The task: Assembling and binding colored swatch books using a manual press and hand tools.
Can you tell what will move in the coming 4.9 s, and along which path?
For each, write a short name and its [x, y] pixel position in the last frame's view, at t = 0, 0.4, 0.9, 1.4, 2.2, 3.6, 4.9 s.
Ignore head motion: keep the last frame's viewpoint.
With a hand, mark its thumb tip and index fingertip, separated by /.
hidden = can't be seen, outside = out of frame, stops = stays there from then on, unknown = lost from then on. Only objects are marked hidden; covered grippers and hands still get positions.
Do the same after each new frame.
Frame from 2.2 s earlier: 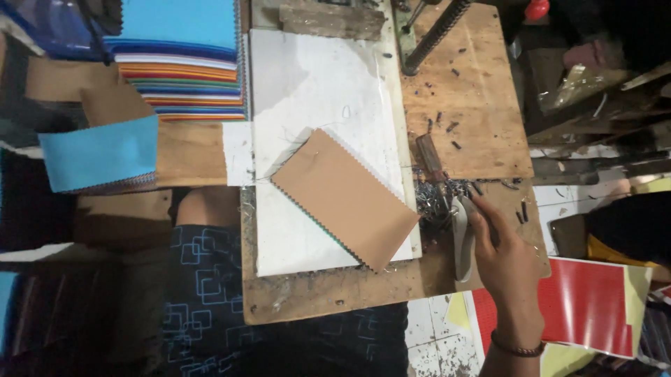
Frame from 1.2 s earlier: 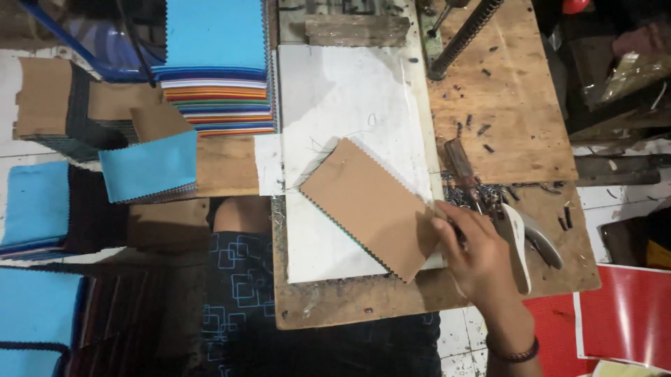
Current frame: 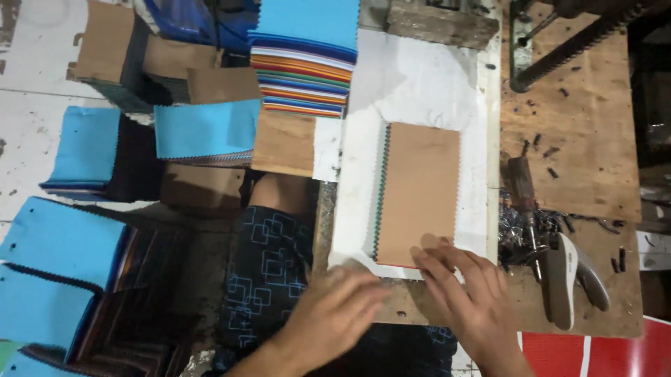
left hand: [378, 304]/[389, 288] [400, 318]/[398, 279] [402, 297]/[405, 261] [400, 311]/[405, 264] [374, 273]/[385, 252] [334, 276]/[344, 257] [169, 152]/[149, 139]
right hand: [423, 275]/[423, 252] [419, 262]/[417, 243] [455, 193]/[458, 187] [433, 187]/[464, 178] [452, 266]/[446, 250] unknown

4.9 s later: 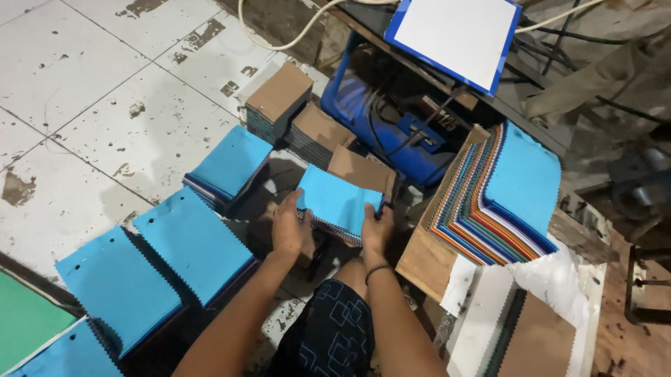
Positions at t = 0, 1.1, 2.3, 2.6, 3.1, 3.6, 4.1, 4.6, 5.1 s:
blue-topped multicolor fabric swatch stack: [339, 202] outside outside outside outside outside outside outside outside
left hand: [310, 205]/[299, 188] outside/[483, 374] outside outside outside outside outside outside outside
right hand: [370, 202]/[380, 204] [627, 350]/[599, 307] [624, 350]/[623, 320] [598, 342]/[597, 316] [591, 334]/[592, 311] [622, 370]/[622, 347] outside outside outside

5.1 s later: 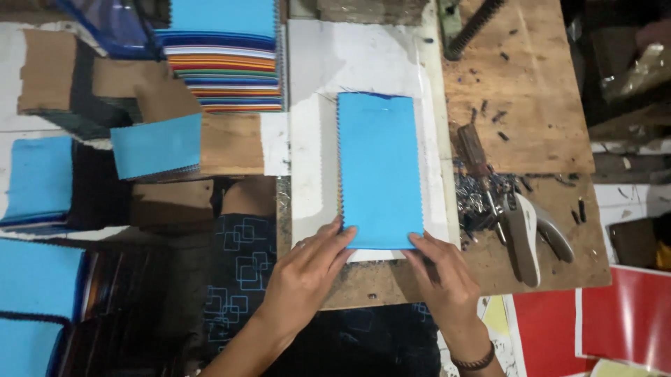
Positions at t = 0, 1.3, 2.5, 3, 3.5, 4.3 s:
left hand: [354, 261]/[353, 230] [388, 150]/[340, 105] [365, 157]/[329, 110] [353, 249]/[352, 242] [351, 239]/[346, 225] [350, 224]/[350, 221]
right hand: [403, 255]/[414, 237] [412, 122]/[420, 126] [407, 118]/[428, 102] [418, 247]/[423, 232] [421, 236]/[422, 224] [423, 229]/[423, 216]

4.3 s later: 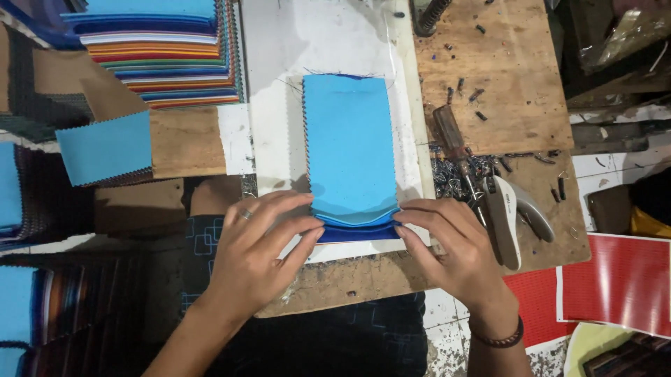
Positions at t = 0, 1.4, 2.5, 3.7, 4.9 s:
blue-topped multicolor fabric swatch stack: [350, 156] [351, 159] [353, 161] [341, 167] [350, 162]
left hand: [319, 231]/[319, 227] [314, 257]/[310, 223] [325, 260]/[316, 222] [291, 258]/[282, 204] [319, 275]/[324, 254]
right hand: [398, 230]/[397, 216] [399, 251]/[404, 218] [390, 251]/[392, 225] [403, 213]/[403, 182] [367, 241]/[365, 214]

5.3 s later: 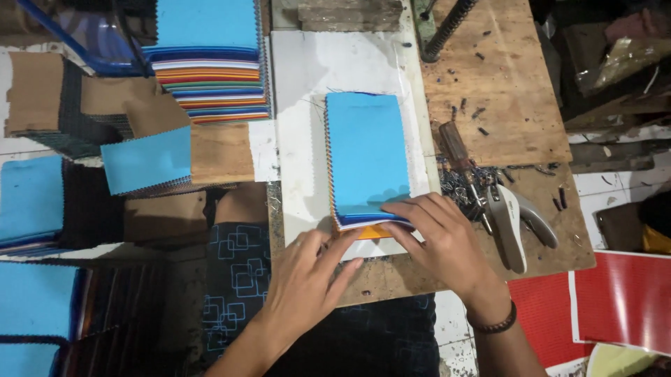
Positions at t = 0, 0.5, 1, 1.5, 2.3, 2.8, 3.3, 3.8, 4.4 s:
left hand: [357, 260]/[357, 232] [368, 218]/[365, 195] [365, 210]/[358, 185] [364, 207]/[353, 185] [364, 207]/[347, 186] [375, 177]/[359, 154] [383, 162]/[366, 135] [384, 180]/[366, 152] [367, 228]/[373, 210]
right hand: [382, 228]/[383, 206] [417, 209]/[417, 179] [416, 222]/[412, 217] [419, 208]/[413, 203] [410, 207]/[409, 201] [411, 184]/[400, 201] [394, 182]/[397, 198] [398, 180]/[388, 183] [427, 218]/[423, 196]

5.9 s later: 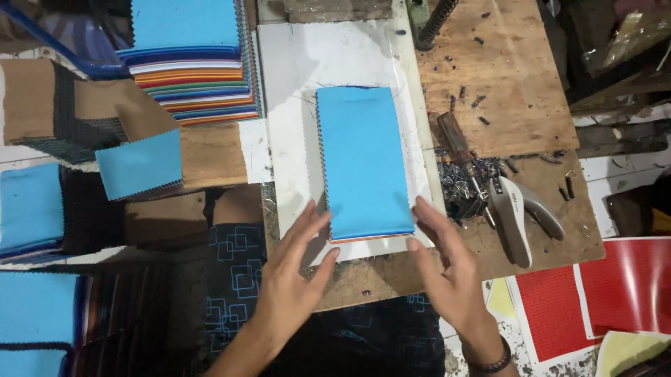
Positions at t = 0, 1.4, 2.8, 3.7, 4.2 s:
left hand: [340, 259]/[328, 217] [334, 269]/[321, 229] [327, 271]/[317, 235] [321, 262]/[320, 230] [330, 255]/[318, 207]
right hand: [412, 243]/[417, 202] [352, 239]/[351, 219] [351, 234]/[353, 215] stops

